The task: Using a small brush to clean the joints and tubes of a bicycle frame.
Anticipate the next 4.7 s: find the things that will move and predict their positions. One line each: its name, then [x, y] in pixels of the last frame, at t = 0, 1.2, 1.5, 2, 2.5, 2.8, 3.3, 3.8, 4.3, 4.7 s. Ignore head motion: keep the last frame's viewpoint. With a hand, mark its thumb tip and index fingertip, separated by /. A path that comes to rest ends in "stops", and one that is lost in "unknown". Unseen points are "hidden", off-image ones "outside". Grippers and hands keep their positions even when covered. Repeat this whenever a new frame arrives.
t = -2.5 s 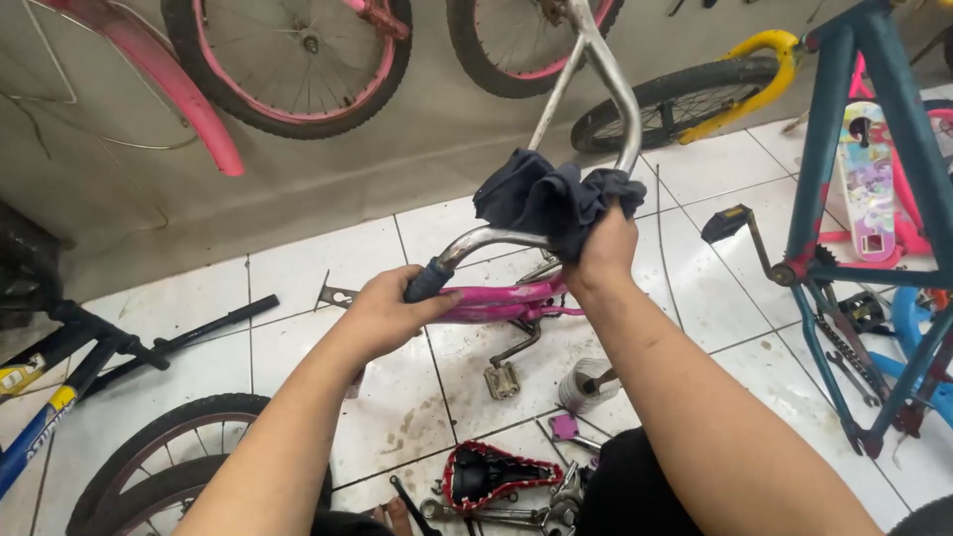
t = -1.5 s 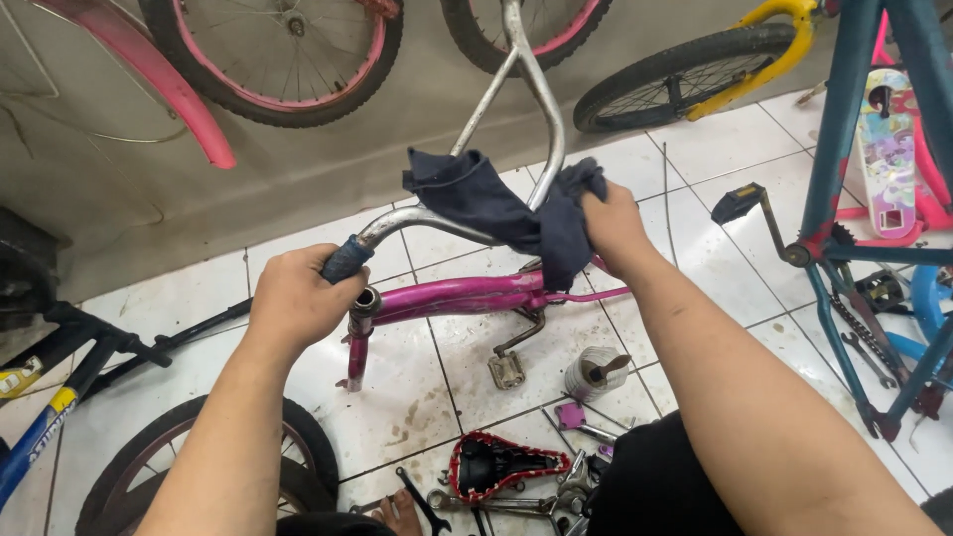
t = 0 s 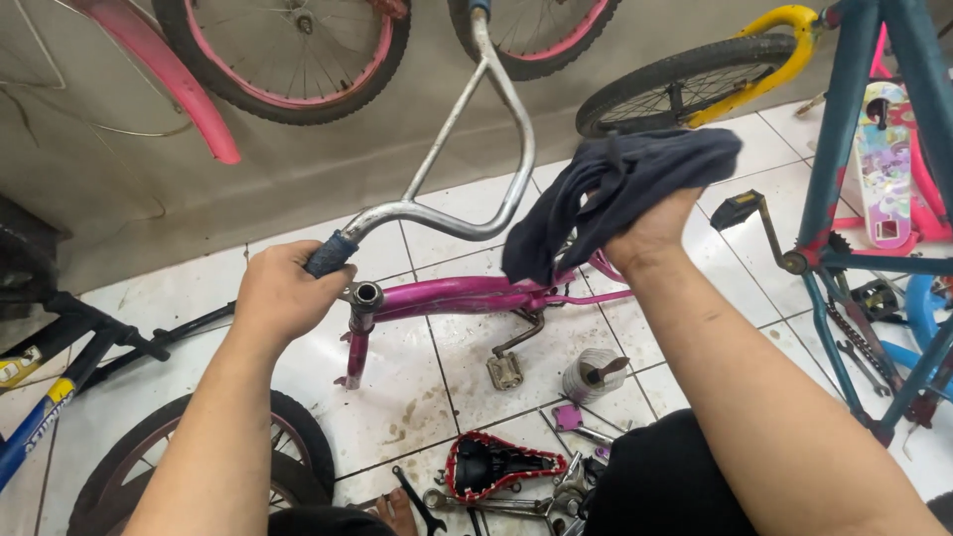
chrome handlebar with blue grips: [444, 134] [444, 138] [447, 139] [416, 143] [441, 151] [485, 168] [510, 187] [478, 152] [502, 177] [489, 155]
dark navy cloth rag: [614, 182] [497, 256] [524, 293] [572, 199] [533, 187] [482, 271] [491, 320] [466, 263] [463, 298] [471, 273]
left hand: [340, 277]/[338, 278] [353, 288]/[351, 290] [343, 284]/[341, 288] [342, 277]/[335, 282] [354, 284]/[346, 285] [380, 296]/[371, 296] [384, 293]/[371, 299] [383, 284]/[372, 299] [384, 290]/[371, 299] [412, 330]/[393, 345]
right hand: [689, 141]/[616, 126] [498, 196]/[505, 230] [488, 203]/[501, 226] [531, 197]/[536, 199] [522, 256]/[518, 219] [478, 285]/[477, 249] [466, 303]/[464, 291] [476, 257]/[490, 246] [465, 259]/[470, 262] [476, 266]/[499, 265]

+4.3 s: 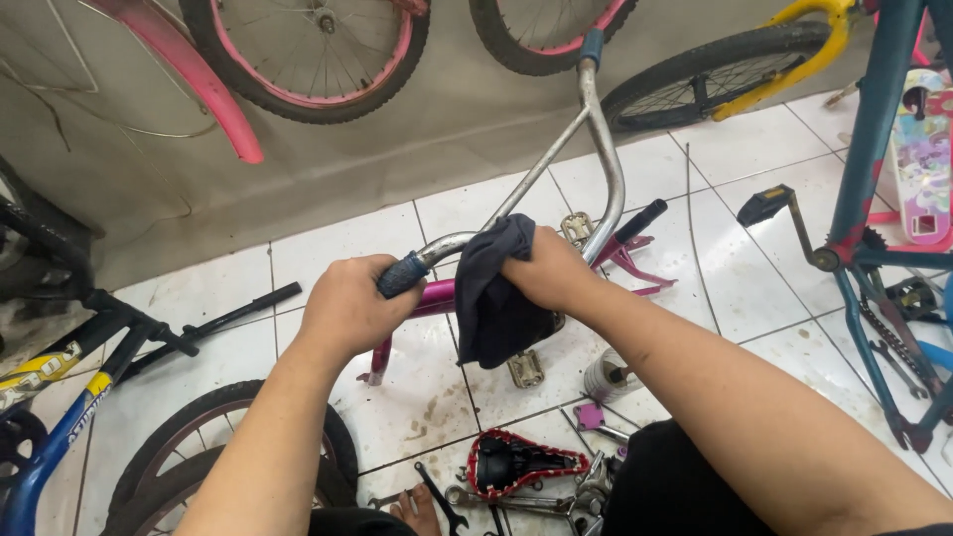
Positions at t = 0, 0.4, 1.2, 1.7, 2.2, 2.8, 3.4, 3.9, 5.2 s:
chrome handlebar with blue grips: [533, 173] [522, 151] [507, 145] [549, 173] [523, 175] [577, 152] [576, 209] [548, 165] [522, 170]
dark navy cloth rag: [491, 295] [499, 269] [454, 251] [481, 291] [586, 183] [534, 210] [592, 181] [508, 226] [509, 219]
left hand: [415, 287]/[402, 295] [445, 326]/[426, 341] [451, 307]/[443, 324] [462, 317]/[452, 337] [444, 307]/[433, 325] [462, 311]/[452, 320] [434, 325]/[435, 315] [420, 310]/[419, 314] [440, 307]/[428, 309]
right hand: [494, 256]/[499, 259] [505, 263]/[527, 261] [455, 285]/[433, 241] [472, 273]/[480, 256] [605, 149]/[593, 149] [523, 190]/[531, 180] [602, 145]/[602, 143] [496, 209]/[501, 200] [513, 192]/[505, 182]

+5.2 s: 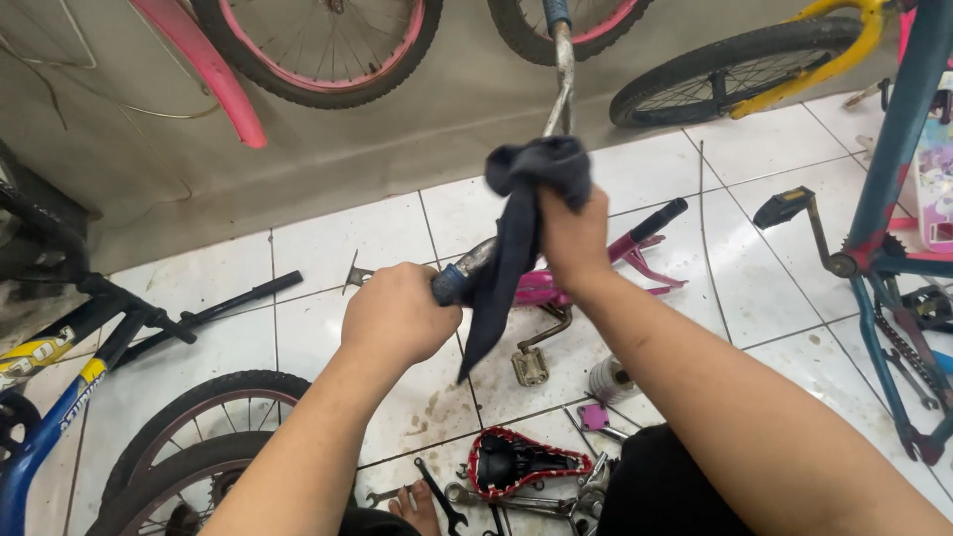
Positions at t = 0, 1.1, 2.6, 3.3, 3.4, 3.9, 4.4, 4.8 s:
chrome handlebar with blue grips: [539, 164] [501, 209] [501, 243] [513, 268] [515, 272] [522, 272] [514, 279] [514, 278]
dark navy cloth rag: [521, 216] [635, 165] [550, 237] [552, 243] [553, 253] [566, 284] [558, 298] [561, 305]
left hand: [448, 306]/[435, 307] [316, 295]/[321, 262] [300, 302]/[326, 272] [385, 381]/[366, 359] [383, 384]/[367, 368] [380, 366]/[374, 348] [360, 364]/[358, 349] [380, 369]/[364, 351]
right hand: [527, 187]/[519, 177] [627, 131]/[629, 133] [557, 186]/[567, 193] [555, 222]/[561, 213] [553, 229]/[556, 221] [551, 251]/[569, 254] [546, 268]/[565, 274] [541, 273]/[569, 277]

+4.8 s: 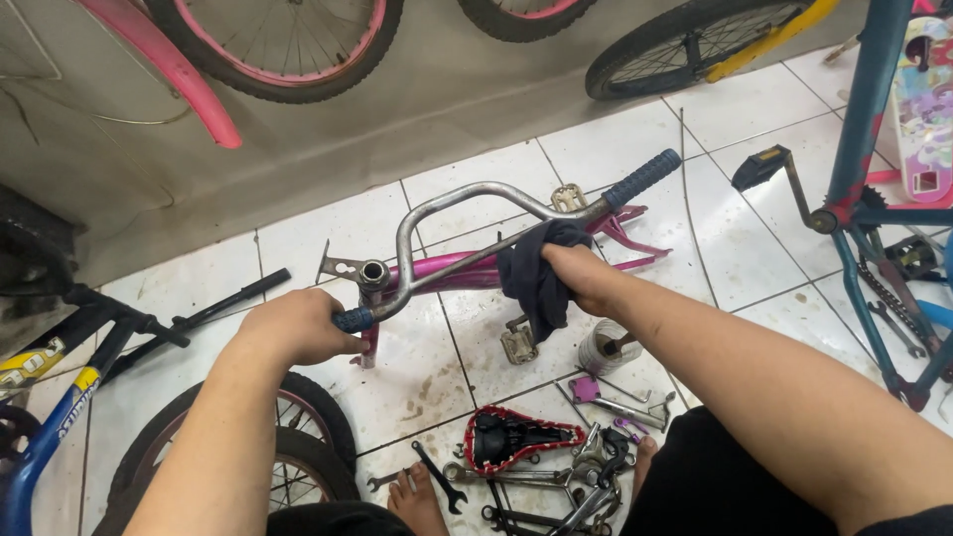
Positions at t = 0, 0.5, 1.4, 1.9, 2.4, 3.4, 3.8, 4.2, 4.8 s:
chrome handlebar with blue grips: [485, 253] [482, 261] [493, 239] [484, 242] [487, 240] [482, 242] [486, 243] [503, 279] [524, 260]
dark navy cloth rag: [536, 277] [553, 298] [538, 278] [532, 282] [541, 306] [440, 349] [453, 369] stops
left hand: [357, 351]/[342, 336] [374, 341]/[359, 318] [386, 337]/[377, 310] [370, 336]/[364, 313] [385, 335]/[364, 321] [376, 340]/[358, 354] [376, 344]/[357, 356] [376, 353]/[364, 356] [398, 347]/[385, 331]
right hand: [512, 246]/[544, 249] [511, 293]/[547, 282] [499, 270]/[536, 263] [500, 276]/[530, 267] [515, 303]/[531, 288] [431, 369]/[440, 337] [493, 351]/[490, 334] [628, 306]/[637, 289] [597, 273]/[624, 243]

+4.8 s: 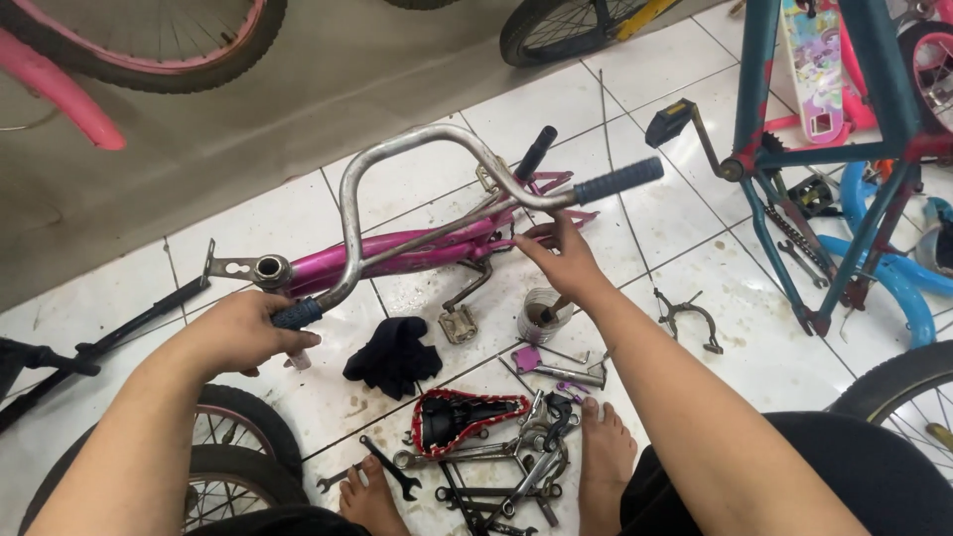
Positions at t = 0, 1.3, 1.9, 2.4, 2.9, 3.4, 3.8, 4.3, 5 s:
chrome handlebar with blue grips: [438, 234] [391, 218] [390, 221] [393, 226] [384, 231] stops
left hand: [309, 340]/[298, 325] [279, 342]/[266, 336] [298, 336]/[269, 366] [302, 355]/[283, 354] [316, 331]/[292, 345] [315, 332]/[292, 356] [302, 358]/[281, 351] [292, 348]/[263, 371] [302, 341]/[264, 372]
right hand: [516, 239]/[543, 205] [477, 176]/[487, 176] [477, 178]/[487, 169] [483, 166]/[488, 169] [477, 176]/[478, 187] [514, 270]/[538, 244] [558, 302]/[562, 300] [569, 295]/[571, 295] [558, 266]/[557, 273]

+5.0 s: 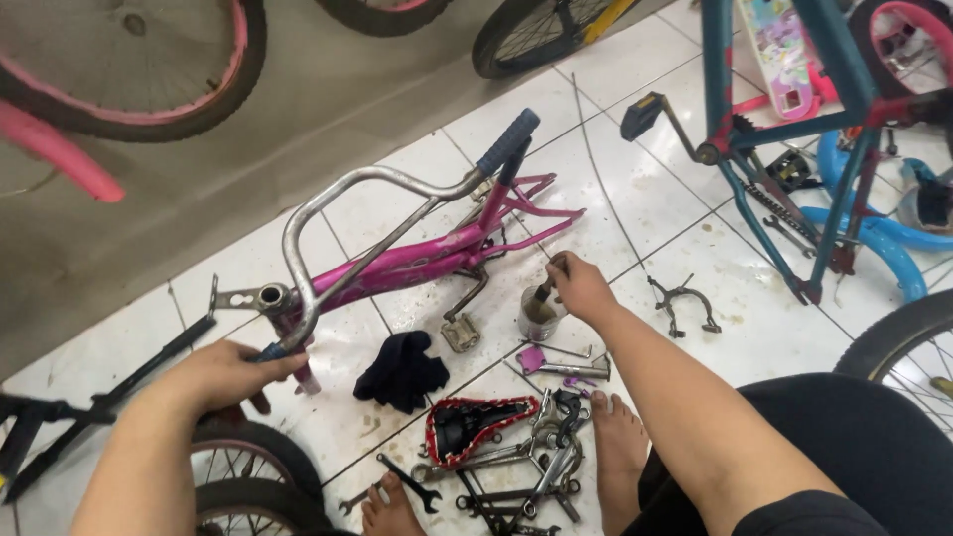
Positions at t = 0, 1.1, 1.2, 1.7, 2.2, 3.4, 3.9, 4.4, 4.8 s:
small wooden-handled brush: [548, 286] [543, 288] [539, 289] [540, 292] [515, 261] [249, 263] [219, 280] [226, 237] [246, 195]
left hand: [310, 359]/[277, 394] [309, 363]/[266, 398] [309, 366]/[265, 401] [311, 364]/[265, 395] [309, 380]/[267, 391] [292, 375]/[286, 372] [290, 374]/[280, 374] [291, 368]/[276, 351] [292, 374]/[277, 354]
right hand: [549, 265]/[550, 272] [536, 275]/[535, 279] [534, 275]/[533, 277] [534, 276]/[538, 289] [520, 226]/[529, 245] [313, 206]/[325, 217] [299, 234]/[303, 236] [324, 177]/[322, 183] [336, 155]/[333, 156]

